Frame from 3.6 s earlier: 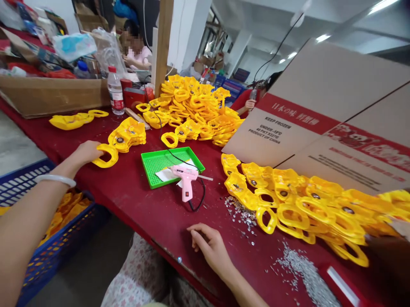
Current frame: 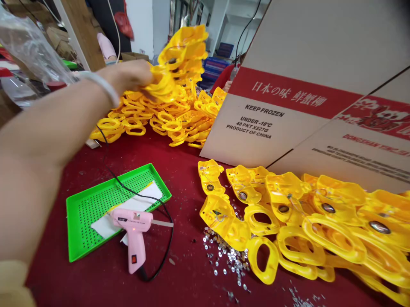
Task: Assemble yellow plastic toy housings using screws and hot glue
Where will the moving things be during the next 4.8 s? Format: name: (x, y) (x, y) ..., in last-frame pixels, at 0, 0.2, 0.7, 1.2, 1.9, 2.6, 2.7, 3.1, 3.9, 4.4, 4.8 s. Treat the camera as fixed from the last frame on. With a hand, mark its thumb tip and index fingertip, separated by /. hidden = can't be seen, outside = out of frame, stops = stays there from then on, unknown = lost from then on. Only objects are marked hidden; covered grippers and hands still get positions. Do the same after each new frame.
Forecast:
yellow toy housing with loop handle: (236, 234) (236, 234) (236, 234) (236, 234) (235, 224) outside outside outside outside outside outside

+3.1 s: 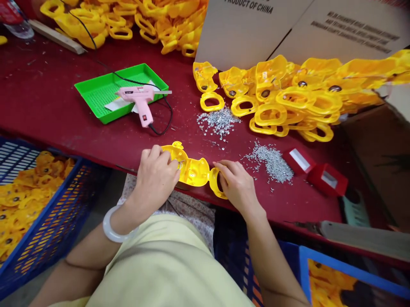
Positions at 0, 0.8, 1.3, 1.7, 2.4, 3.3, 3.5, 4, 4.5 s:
yellow toy housing with loop handle: (192, 171) (188, 173) (189, 169) (192, 168) (192, 169) (191, 167) (193, 167) (195, 169) (198, 164)
small round metal speaker: hidden hidden (195, 151) (199, 173) (198, 170) (195, 171) (196, 171) (199, 167) (199, 167)
left hand: (178, 169)/(176, 168) (167, 161)/(171, 162) (156, 159)/(165, 146) (194, 169)/(194, 170) (187, 172)/(187, 171) (186, 173)/(188, 172) (186, 174)/(188, 171) (192, 175)/(191, 168) (224, 148)/(224, 147)
right hand: (224, 172)/(213, 163) (185, 158)/(170, 155) (197, 154)/(191, 145) (202, 175)/(203, 169) (203, 170)/(200, 169) (198, 171)/(196, 173) (197, 177)/(194, 173) (229, 190)/(225, 179) unknown

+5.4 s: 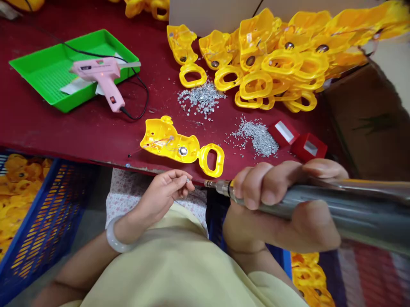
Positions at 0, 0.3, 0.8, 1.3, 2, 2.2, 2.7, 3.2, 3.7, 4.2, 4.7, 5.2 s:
gray electric screwdriver: (324, 207) (312, 208) (308, 201) (292, 124) (271, 100) (287, 95) (405, 267) outside outside outside (379, 161) (324, 191)
left hand: (192, 177)/(189, 181) (189, 178)/(188, 179) (187, 174)/(188, 166) (182, 157)/(184, 131) (183, 155)/(186, 131) (183, 155)/(185, 133) (187, 213)/(179, 214) (195, 184)/(192, 177) (212, 219)/(214, 212) (187, 109)/(188, 111) (188, 98)/(191, 102) (193, 162)/(191, 167)
right hand: (314, 188)/(297, 172) (271, 199)/(286, 178) (273, 193)/(289, 171) (229, 111)/(238, 109) (207, 109)/(218, 107) (204, 112)/(210, 108) (381, 256)/outside outside (394, 122)/(396, 122) (359, 169)/(389, 162) (297, 142)/(326, 127) (335, 173)/(335, 141)

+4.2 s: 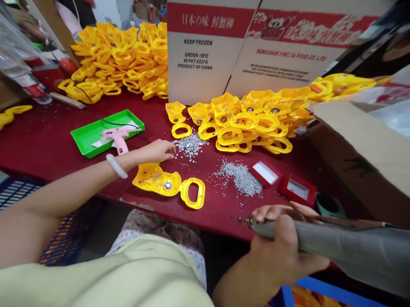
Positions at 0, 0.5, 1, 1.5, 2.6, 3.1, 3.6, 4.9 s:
gray electric screwdriver: (330, 245) (274, 198) (181, 204) (157, 199) (174, 179) (166, 176) (237, 209) (284, 218)
left hand: (172, 156)/(174, 157) (174, 148)/(177, 151) (166, 198)/(168, 202) (158, 197)/(161, 199) (163, 187)/(170, 173) (162, 186)/(170, 174) (151, 174)/(151, 171) (162, 163)/(162, 166)
right hand: (274, 211)/(291, 207) (232, 187)/(245, 177) (186, 207)/(186, 191) (160, 198)/(159, 185) (172, 181)/(172, 168) (161, 180)/(163, 171) (237, 199)/(241, 186) (257, 209)/(271, 196)

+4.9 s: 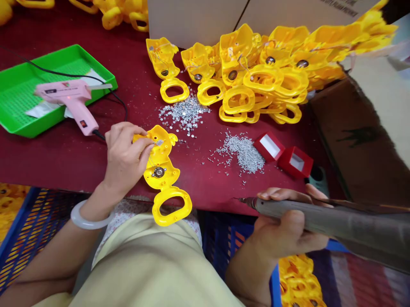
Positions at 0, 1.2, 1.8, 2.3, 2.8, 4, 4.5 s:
gray electric screwdriver: (333, 222) (360, 229) (302, 237) (272, 248) (271, 244) (253, 139) (222, 130)
left hand: (151, 145)/(152, 148) (209, 145)/(213, 149) (175, 193)/(173, 195) (160, 186)/(160, 195) (166, 191)/(168, 192) (154, 146)/(156, 143) (147, 148)/(148, 149)
right hand: (290, 207)/(309, 190) (280, 198)/(301, 188) (310, 247)/(325, 214) unknown

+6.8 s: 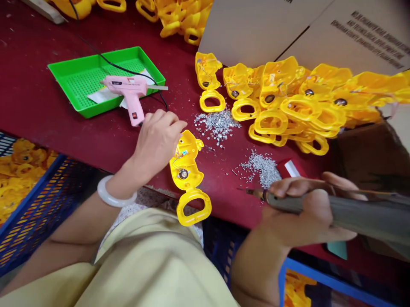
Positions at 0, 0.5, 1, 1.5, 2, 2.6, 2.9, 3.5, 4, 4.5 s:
yellow toy housing with loop handle: (186, 171) (200, 170) (202, 172) (202, 170) (201, 168) (203, 168) (203, 166) (205, 171) (204, 169) (203, 169)
gray electric screwdriver: (340, 211) (336, 226) (343, 263) stops
small round metal speaker: (183, 174) (201, 173) stops
left hand: (180, 135)/(184, 132) (171, 158)/(171, 140) (164, 178)/(160, 180) (171, 182)/(173, 185) (187, 178)/(189, 175) (193, 169)/(197, 172) (196, 177)/(202, 175) (192, 174)/(197, 175) (200, 188)/(200, 186) (198, 183)/(194, 182)
right hand: (303, 188)/(331, 180) (319, 227)/(388, 232) (239, 210)/(245, 200) (184, 182)/(184, 182) (197, 178)/(197, 177) (198, 181)/(199, 180) (204, 181)/(204, 177) (199, 198)/(199, 201) (207, 176)/(206, 181) (199, 183)/(200, 188)

